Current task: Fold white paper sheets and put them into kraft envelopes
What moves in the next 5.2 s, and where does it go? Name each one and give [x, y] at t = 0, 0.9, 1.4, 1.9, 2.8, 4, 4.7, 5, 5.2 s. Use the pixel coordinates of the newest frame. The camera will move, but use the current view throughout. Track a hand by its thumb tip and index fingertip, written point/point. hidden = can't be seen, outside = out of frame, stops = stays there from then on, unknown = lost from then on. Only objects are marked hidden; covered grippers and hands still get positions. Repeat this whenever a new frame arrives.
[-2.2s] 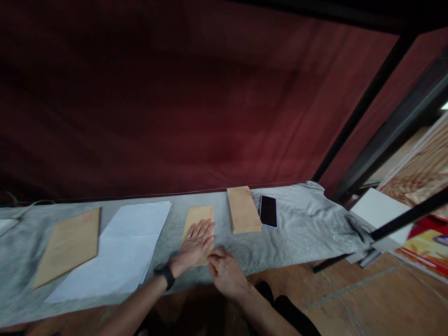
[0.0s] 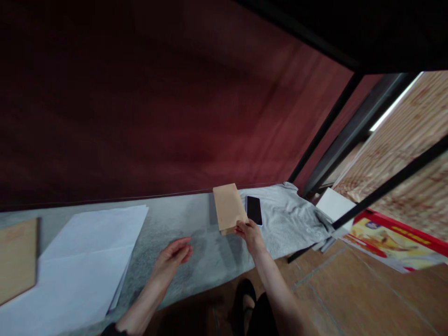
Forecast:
white paper sheet: [87, 263] [87, 263] [87, 263] [87, 263] [69, 268] [169, 250] [187, 250] [183, 248] [182, 244]
left hand: [192, 246]/[190, 241] [194, 248]/[196, 246] [194, 249]/[195, 246] [190, 250]/[194, 247] [118, 258]/[114, 264] [172, 279]/[189, 266] [155, 252]/[149, 238] [150, 257]/[148, 237] [149, 254]/[148, 237]
right hand: [236, 221]/[240, 222] [242, 221]/[250, 221] [240, 223]/[246, 220] [230, 229]/[228, 222] [194, 254]/[186, 254] [197, 240]/[195, 238] [212, 223]/[208, 221] [210, 221]/[213, 209] [198, 234]/[198, 218]

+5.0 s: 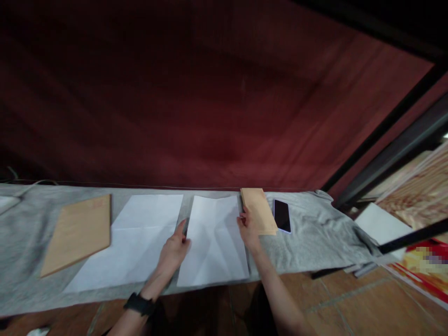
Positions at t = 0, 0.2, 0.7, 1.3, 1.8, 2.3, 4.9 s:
left hand: [187, 240]/[185, 222] [187, 238]/[185, 222] [185, 237]/[188, 223] [218, 244]/[209, 228] [208, 253]/[193, 235] [207, 256]/[207, 237] unknown
right hand: [240, 218]/[242, 207] [228, 228]/[228, 213] [212, 249]/[213, 231] [219, 245]/[221, 229] [228, 250]/[235, 232] [212, 255]/[214, 237] [222, 213]/[229, 203]

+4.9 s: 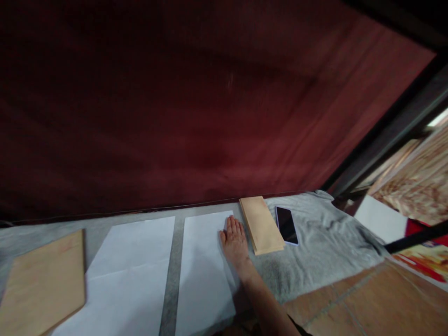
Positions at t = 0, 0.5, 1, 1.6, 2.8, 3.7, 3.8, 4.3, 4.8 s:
white paper sheet: [207, 267] [207, 267] [207, 267] [207, 267] [207, 267] [207, 267] [207, 267] [213, 268] [218, 289]
right hand: [223, 233]/[229, 220] [224, 237]/[227, 223] [210, 261]/[210, 244] [218, 276]/[217, 255] [239, 292]/[237, 267] [243, 322]/[234, 282] [245, 317]/[234, 282] [254, 300]/[238, 286] [251, 307]/[239, 303]

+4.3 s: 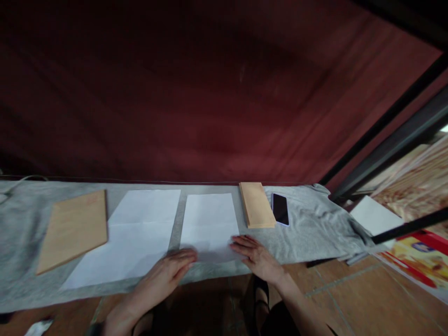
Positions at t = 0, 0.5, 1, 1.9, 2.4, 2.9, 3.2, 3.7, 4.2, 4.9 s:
white paper sheet: [210, 230] [212, 244] [210, 245] [211, 229] stops
left hand: [191, 267]/[199, 262] [182, 290]/[195, 260] [188, 266]/[193, 266] [189, 240]/[183, 251] [185, 237]/[184, 240] [186, 237]/[186, 230] [185, 239]/[185, 232] [219, 233]/[213, 219] [208, 229]/[198, 215] [203, 230]/[198, 215]
right hand: [242, 259]/[230, 247] [238, 260]/[228, 257] [238, 257]/[231, 256] [241, 233]/[240, 235] [240, 236]/[239, 223] [220, 234]/[220, 220] [208, 235]/[212, 220] [212, 234]/[213, 218] [223, 225]/[232, 212] [210, 227]/[214, 215]

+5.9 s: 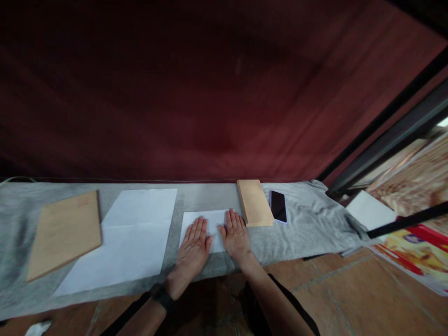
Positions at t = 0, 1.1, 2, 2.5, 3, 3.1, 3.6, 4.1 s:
white paper sheet: [208, 231] [208, 231] [214, 225] [212, 223] [210, 231] stops
left hand: [210, 239]/[206, 222] [197, 242]/[189, 226] [191, 226]/[195, 219] [204, 237]/[200, 226] [190, 235]/[184, 212] [189, 236]/[183, 212] [193, 240]/[186, 214] [200, 234]/[198, 216]
right hand: [222, 227]/[228, 213] [216, 249]/[220, 229] [217, 241]/[213, 223] [230, 224]/[225, 217] [239, 229]/[241, 219] [239, 230]/[241, 218] [220, 236]/[217, 220] [214, 238]/[214, 223]

